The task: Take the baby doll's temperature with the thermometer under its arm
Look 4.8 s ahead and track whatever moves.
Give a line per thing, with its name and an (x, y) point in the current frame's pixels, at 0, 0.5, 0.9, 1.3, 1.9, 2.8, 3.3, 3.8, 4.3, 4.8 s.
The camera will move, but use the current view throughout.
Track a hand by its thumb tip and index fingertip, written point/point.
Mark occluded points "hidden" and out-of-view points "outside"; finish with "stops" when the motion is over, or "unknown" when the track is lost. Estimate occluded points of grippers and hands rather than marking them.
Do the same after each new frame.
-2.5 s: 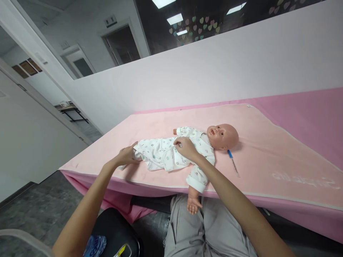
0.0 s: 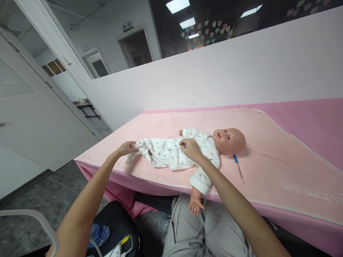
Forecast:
left hand: (140, 151)/(139, 149) (154, 143)/(155, 144) (150, 150)/(154, 144) (149, 157)/(152, 155) (146, 159)/(148, 157) (170, 151)/(167, 152) (177, 144)/(178, 148) (173, 160)/(170, 162) (181, 156)/(178, 163) (177, 142)/(176, 140)
right hand: (184, 146)/(179, 147) (183, 146)/(180, 147) (183, 146)/(179, 147) (183, 146)/(180, 148) (183, 146)/(180, 147) (176, 149)/(178, 150) (179, 143)/(179, 146) (178, 144)/(178, 147) (181, 142)/(179, 144) (181, 142)/(180, 143)

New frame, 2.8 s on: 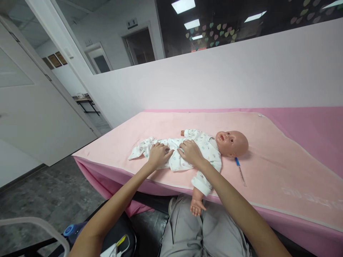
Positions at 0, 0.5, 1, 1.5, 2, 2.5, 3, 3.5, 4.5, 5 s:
white patterned baby onesie: (176, 156) (180, 154) (178, 151) (177, 147) (177, 153) (178, 152) (175, 149) (177, 153) stops
left hand: (172, 150)/(169, 152) (180, 144)/(181, 148) (175, 160)/(172, 162) (184, 156)/(180, 163) (179, 142)/(178, 139) (182, 141)/(181, 138) (181, 124)/(181, 131) (174, 134)/(173, 133) (149, 153)/(149, 144) (140, 133)/(140, 127)
right hand: (179, 149)/(180, 150) (182, 143)/(181, 146) (181, 144)/(181, 147) (184, 142)/(182, 144) (184, 142)/(183, 143) (185, 141)/(183, 144) (173, 158)/(180, 157) (186, 145)/(183, 146) stops

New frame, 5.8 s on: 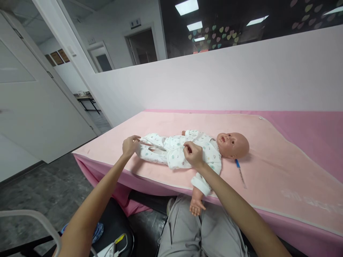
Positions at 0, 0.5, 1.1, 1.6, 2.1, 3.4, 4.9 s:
left hand: (136, 142)/(140, 138) (152, 146)/(153, 148) (149, 142)/(145, 141) (144, 134)/(147, 133) (135, 140)/(135, 138) (179, 143)/(178, 143) (138, 162)/(152, 148)
right hand: (188, 147)/(184, 148) (188, 147)/(184, 148) (187, 147)/(183, 148) (187, 148)/(183, 148) (187, 148)/(183, 148) (186, 138)/(185, 136) (172, 150)/(174, 152)

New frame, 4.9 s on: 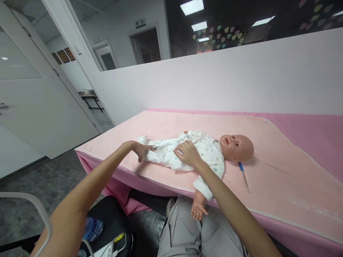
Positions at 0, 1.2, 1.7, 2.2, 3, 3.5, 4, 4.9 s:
white patterned baby onesie: (177, 155) (177, 154) (177, 154) (177, 155) (177, 155) (181, 154) (181, 154) (191, 153)
left hand: (140, 162)/(154, 148) (151, 147)/(152, 144) (147, 141)/(148, 136) (152, 137)/(151, 136) (142, 137)/(141, 139) (169, 131)/(171, 130) (183, 125)/(185, 127) (212, 144)/(211, 145)
right hand: (175, 150)/(176, 152) (175, 150)/(177, 152) (175, 150)/(177, 152) (175, 150)/(176, 152) (175, 150)/(176, 152) (175, 150)/(177, 151) (191, 147)/(188, 146) (251, 178)/(250, 182)

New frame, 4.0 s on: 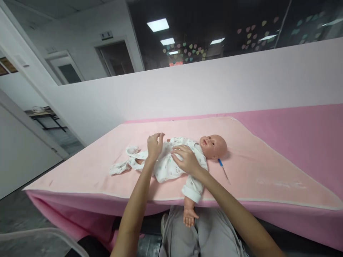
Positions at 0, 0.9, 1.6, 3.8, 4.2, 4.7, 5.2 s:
white patterned baby onesie: (167, 162) (175, 160) (175, 161) (164, 159) stops
thermometer with blue cap: (223, 170) (224, 168) (225, 157) (212, 119) (229, 129) (213, 163) (217, 170)
left hand: (163, 134)/(166, 135) (193, 147)/(193, 148) stops
right hand: (174, 154)/(171, 154) (229, 171)/(229, 174) (232, 156)/(233, 157) (225, 109)/(219, 120) (219, 116)/(214, 136) (221, 163)/(219, 164) (224, 175)/(219, 170)

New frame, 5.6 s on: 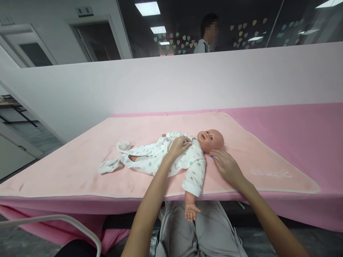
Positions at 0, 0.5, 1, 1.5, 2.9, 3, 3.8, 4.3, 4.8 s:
white patterned baby onesie: (162, 156) (162, 154) (162, 155) (163, 153) (170, 158) (168, 159) (170, 156) stops
left hand: (191, 143)/(192, 143) (188, 143)/(190, 143) (189, 143)/(189, 139) (190, 143)/(189, 140) (182, 147)/(180, 145) (181, 147)/(181, 147) (177, 153)/(180, 151) (169, 153)/(171, 152) (167, 150)/(166, 155)
right hand: (214, 158)/(208, 153) (192, 146)/(184, 138) (192, 144)/(187, 140) (193, 144)/(187, 140) (191, 149)/(186, 152) (191, 149)/(186, 152) (191, 151)/(187, 155) stops

